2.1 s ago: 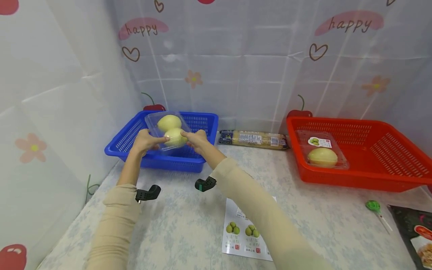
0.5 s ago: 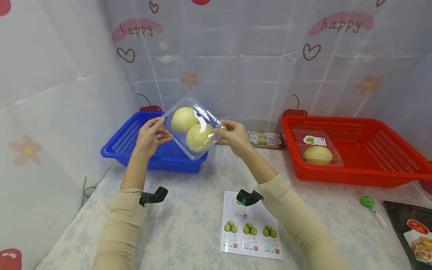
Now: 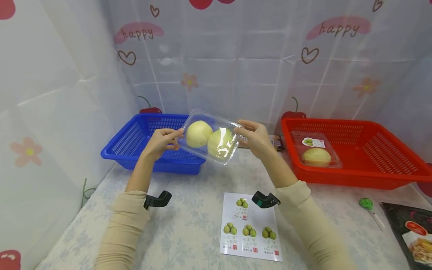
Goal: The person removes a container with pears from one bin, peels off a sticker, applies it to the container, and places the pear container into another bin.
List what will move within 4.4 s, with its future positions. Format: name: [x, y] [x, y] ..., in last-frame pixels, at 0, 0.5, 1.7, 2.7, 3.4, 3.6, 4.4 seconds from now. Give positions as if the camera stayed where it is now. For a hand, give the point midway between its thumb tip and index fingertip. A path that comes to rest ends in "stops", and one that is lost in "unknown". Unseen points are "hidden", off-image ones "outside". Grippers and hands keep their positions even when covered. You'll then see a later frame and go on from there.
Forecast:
clear plastic container with two pears: [210, 137] [230, 140] [250, 148] [247, 155] [245, 159] stops
left hand: [183, 136] [206, 136] [226, 148] [228, 156] [228, 159] [228, 161] [238, 189]
right hand: [238, 126] [258, 125] [274, 148] [273, 156] [270, 162] [269, 163] [268, 173]

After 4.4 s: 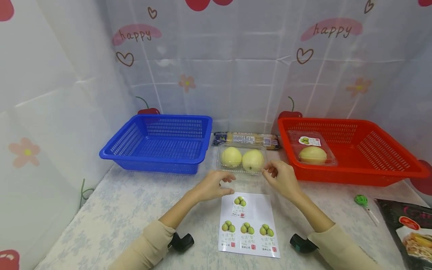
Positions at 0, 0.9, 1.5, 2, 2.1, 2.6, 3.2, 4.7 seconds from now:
left hand: [236, 187] [233, 201] [233, 203] stops
right hand: [265, 171] [243, 197] [240, 200] [239, 202] [239, 202] [240, 201] [241, 195] [239, 196]

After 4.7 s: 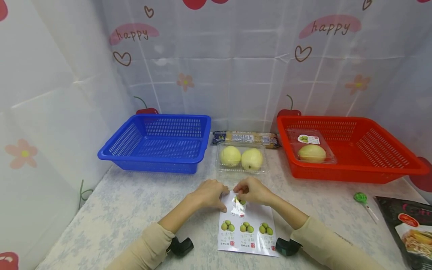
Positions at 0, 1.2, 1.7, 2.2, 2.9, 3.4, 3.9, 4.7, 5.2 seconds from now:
white pear label sticker: [239, 205] [239, 205] [239, 205] [239, 205] [239, 204] [239, 203] [239, 202] [240, 195] [247, 179]
left hand: [230, 203] [232, 202] [232, 202] [232, 202] [232, 202] [232, 203] [232, 203] [232, 197] [246, 174]
right hand: [238, 195] [238, 197] [238, 195] [238, 196] [237, 195] [238, 193] [239, 190] [241, 189] [246, 174]

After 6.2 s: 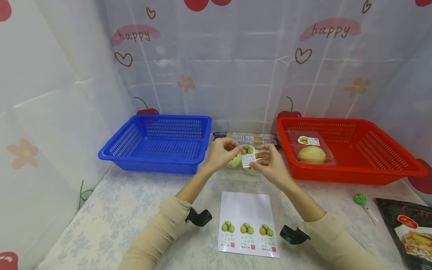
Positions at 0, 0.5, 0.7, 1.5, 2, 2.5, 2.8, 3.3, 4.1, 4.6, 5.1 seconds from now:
left hand: [243, 149] [244, 143] [245, 143] [244, 145] [244, 147] [245, 145] [244, 145] [244, 147] [244, 148] [245, 158] [246, 157]

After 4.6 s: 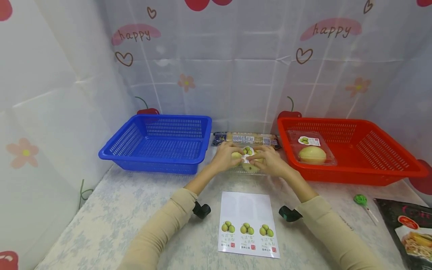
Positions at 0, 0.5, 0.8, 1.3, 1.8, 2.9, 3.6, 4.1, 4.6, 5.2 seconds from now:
clear plastic container with two pears: [242, 159] [242, 159] [242, 159] [242, 159] [242, 159] [243, 163] [243, 165] [245, 168] [245, 166] [252, 139]
white pear label sticker: [248, 154] [247, 155] [246, 156] [246, 155] [247, 156] [251, 158] [250, 158] [250, 158] [247, 153] [255, 128]
left hand: [246, 158] [246, 157] [246, 155] [246, 154] [246, 153] [242, 157] [241, 155] [237, 157] [235, 159] [242, 145]
right hand: [251, 162] [250, 159] [250, 156] [250, 154] [251, 157] [266, 169] [259, 170] [262, 169] [262, 168] [275, 142]

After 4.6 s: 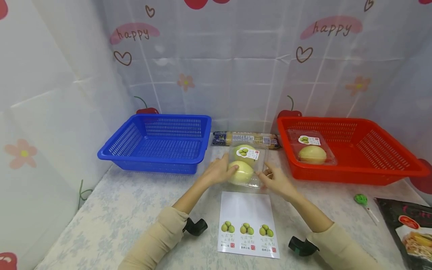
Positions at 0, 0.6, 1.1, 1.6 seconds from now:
clear plastic container with two pears: [245, 166] [252, 139] [273, 129] [298, 125]
white pear label sticker: [247, 153] [255, 127] [277, 117] [301, 113]
left hand: [235, 159] [242, 144] [264, 135] [287, 132]
right hand: [262, 167] [275, 142] [300, 130] [325, 126]

